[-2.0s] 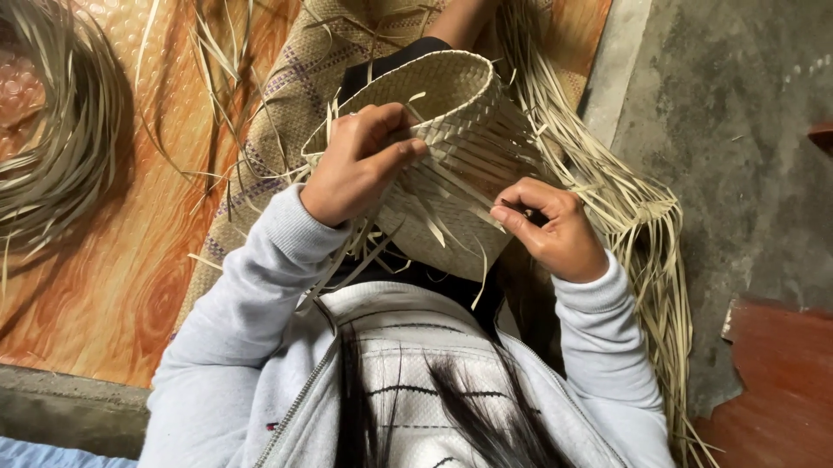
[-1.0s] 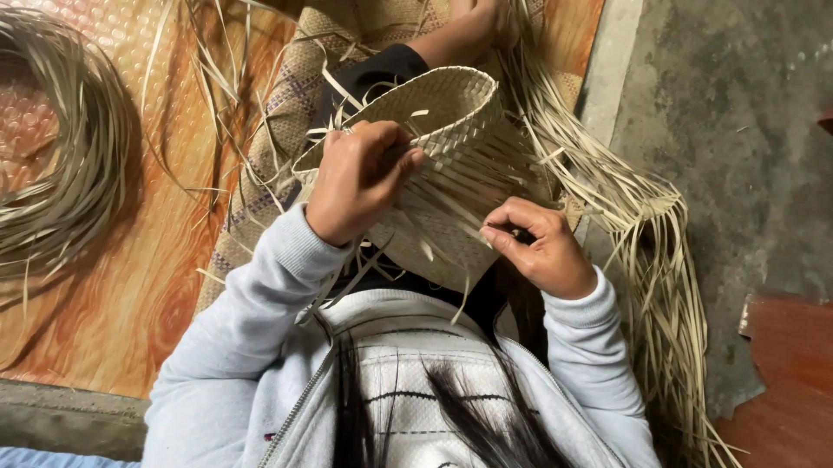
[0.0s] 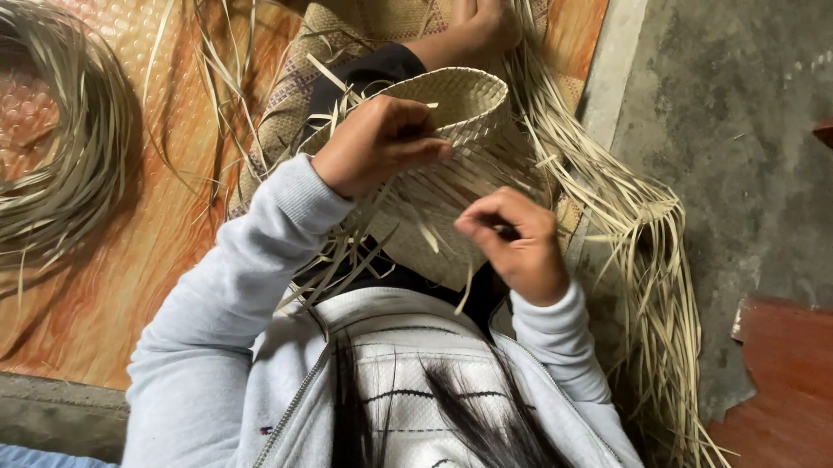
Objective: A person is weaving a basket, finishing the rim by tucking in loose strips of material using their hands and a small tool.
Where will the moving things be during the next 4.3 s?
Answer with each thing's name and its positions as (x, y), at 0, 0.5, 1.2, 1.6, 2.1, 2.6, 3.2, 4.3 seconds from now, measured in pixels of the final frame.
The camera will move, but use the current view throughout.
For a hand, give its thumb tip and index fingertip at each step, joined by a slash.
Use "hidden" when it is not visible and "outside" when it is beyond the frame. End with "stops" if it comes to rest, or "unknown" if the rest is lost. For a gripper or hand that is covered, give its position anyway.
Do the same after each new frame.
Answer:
woven straw basket: (440, 169) (434, 176) (427, 160) (434, 154) (438, 153) stops
small dark weaving tool: (505, 231) (531, 221) hidden hidden hidden hidden hidden hidden
left hand: (443, 150)/(425, 153) (475, 126)/(461, 122) (381, 172)/(391, 172) (396, 161)/(415, 155) (396, 151)/(415, 157) (394, 155)/(417, 151) (403, 161)/(423, 160) (406, 176)/(425, 160)
right hand: (461, 220)/(464, 220) (493, 205)/(504, 184) (471, 209)/(436, 196) (488, 193)/(442, 165) (489, 191)/(441, 165) (491, 198)/(453, 173) stops

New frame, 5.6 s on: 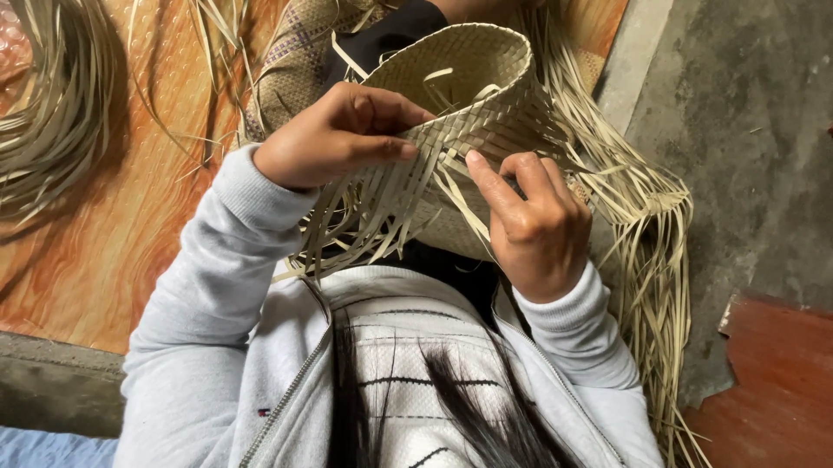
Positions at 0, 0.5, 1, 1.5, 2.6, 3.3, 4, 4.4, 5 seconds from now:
woven straw basket: (462, 130) (456, 124) (456, 129) (456, 139) (440, 138) (436, 135) (419, 139) stops
small dark weaving tool: (461, 159) (462, 163) (460, 174) (444, 189) (434, 181) (422, 184) (422, 184) (420, 189) (418, 192)
left hand: (410, 156)/(435, 134) (422, 153)/(445, 137) (410, 173)/(417, 169) (408, 163)/(385, 196) (349, 182)/(357, 173) (369, 206)/(367, 168) (373, 198)/(376, 189) (369, 191)/(351, 178) (362, 189)/(348, 162)
right hand: (504, 177)/(471, 154) (479, 174)/(475, 163) (463, 179)/(471, 174) (447, 190)/(457, 191) (448, 189)/(451, 184) (436, 192)/(436, 187) (433, 190)/(437, 188) (431, 194)/(435, 192) (429, 196)/(432, 194)

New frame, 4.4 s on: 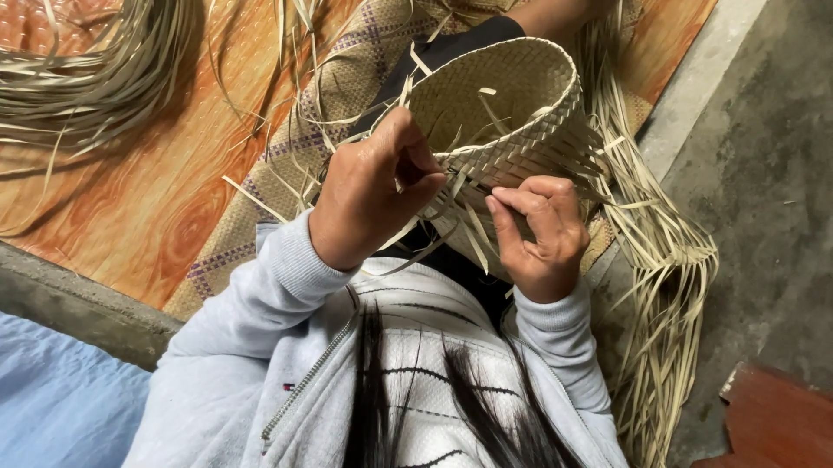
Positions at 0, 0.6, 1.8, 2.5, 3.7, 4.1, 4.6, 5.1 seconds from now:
woven straw basket: (492, 137) (495, 139) (508, 137) stops
small dark weaving tool: (482, 187) (481, 189) (493, 185) (493, 185) (496, 178) (491, 185) stops
left hand: (437, 178)/(427, 161) (432, 175)/(430, 146) (469, 173)/(436, 159) (451, 169)/(448, 167) (457, 150)/(451, 152) (449, 161)/(450, 119) (447, 175)/(436, 136) (452, 176)/(439, 132)
right hand: (491, 194)/(496, 192) (491, 196)/(495, 193) (502, 197)/(512, 193) (502, 196)/(511, 191) (510, 190)/(514, 182) (502, 194)/(508, 186) stops

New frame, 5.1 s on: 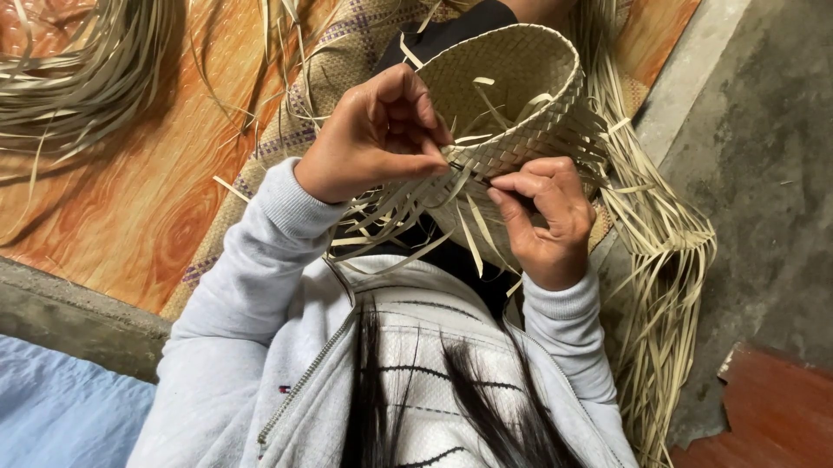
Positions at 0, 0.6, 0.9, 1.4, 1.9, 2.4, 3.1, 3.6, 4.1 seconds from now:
left hand: (441, 171)/(426, 125) (446, 169)/(429, 119) (452, 169)/(434, 122) (455, 160)/(470, 150) (453, 169)/(464, 157) (440, 168)/(443, 111) (446, 159)/(444, 106) (437, 152)/(448, 123) (439, 154)/(450, 126)

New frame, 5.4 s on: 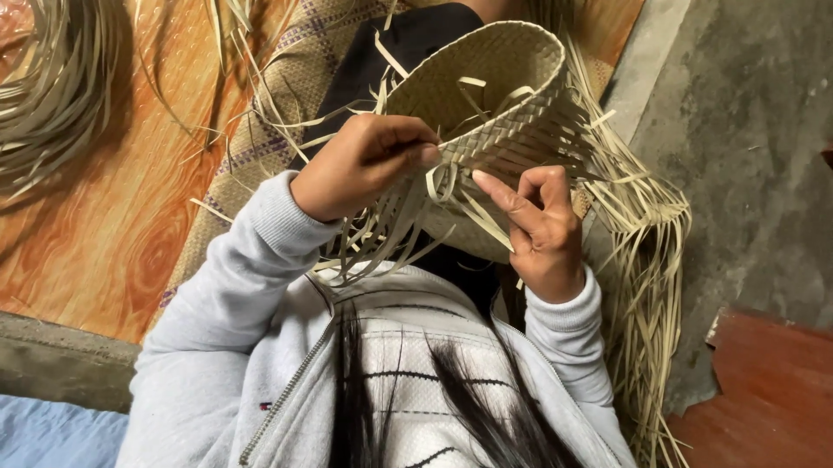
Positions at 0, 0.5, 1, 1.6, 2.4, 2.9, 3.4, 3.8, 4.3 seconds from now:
woven straw basket: (484, 133) (485, 134) (472, 134) (474, 135) (461, 133) (457, 130) (452, 129) stops
small dark weaving tool: hidden (539, 238) (522, 215) (497, 183) (501, 176) (509, 178) (508, 179) (512, 178) (520, 174)
left hand: (432, 153)/(434, 167) (456, 205)/(472, 150) (449, 186)/(447, 179) (448, 183)/(443, 180) (442, 182)/(424, 124) (422, 170)/(407, 121) (437, 176)/(416, 165) (430, 181)/(412, 175) (429, 181)/(413, 183)
right hand: (510, 194)/(479, 176) (516, 220)/(535, 199) (568, 219)/(558, 213) (469, 177)/(480, 189) (477, 174)/(487, 188) (481, 175)/(491, 189) (477, 179)/(490, 188) (480, 177)/(494, 189) (488, 172)/(502, 184)

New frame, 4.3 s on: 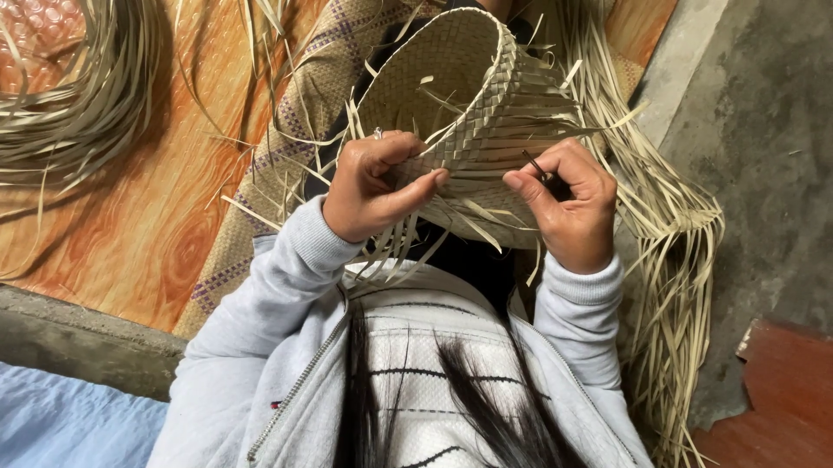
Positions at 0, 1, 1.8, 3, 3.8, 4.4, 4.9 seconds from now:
woven straw basket: (466, 127) (474, 117) (480, 99) (480, 94) (558, 95) (599, 128) (590, 125)
small dark weaving tool: (540, 172) (563, 147) (544, 123) (572, 127) hidden hidden hidden
left hand: (446, 179)/(430, 181) (426, 149)/(425, 139) (437, 124)/(430, 130) (429, 121)/(426, 129) (500, 148)/(485, 149) (558, 153)/(552, 147) (574, 178)/(566, 152)
right hand: (507, 170)/(521, 182) (532, 144)/(545, 157) (517, 123)/(526, 138) (543, 110)/(549, 126) (552, 154)/(567, 161) (567, 194)/(572, 167) (588, 181)/(627, 164)

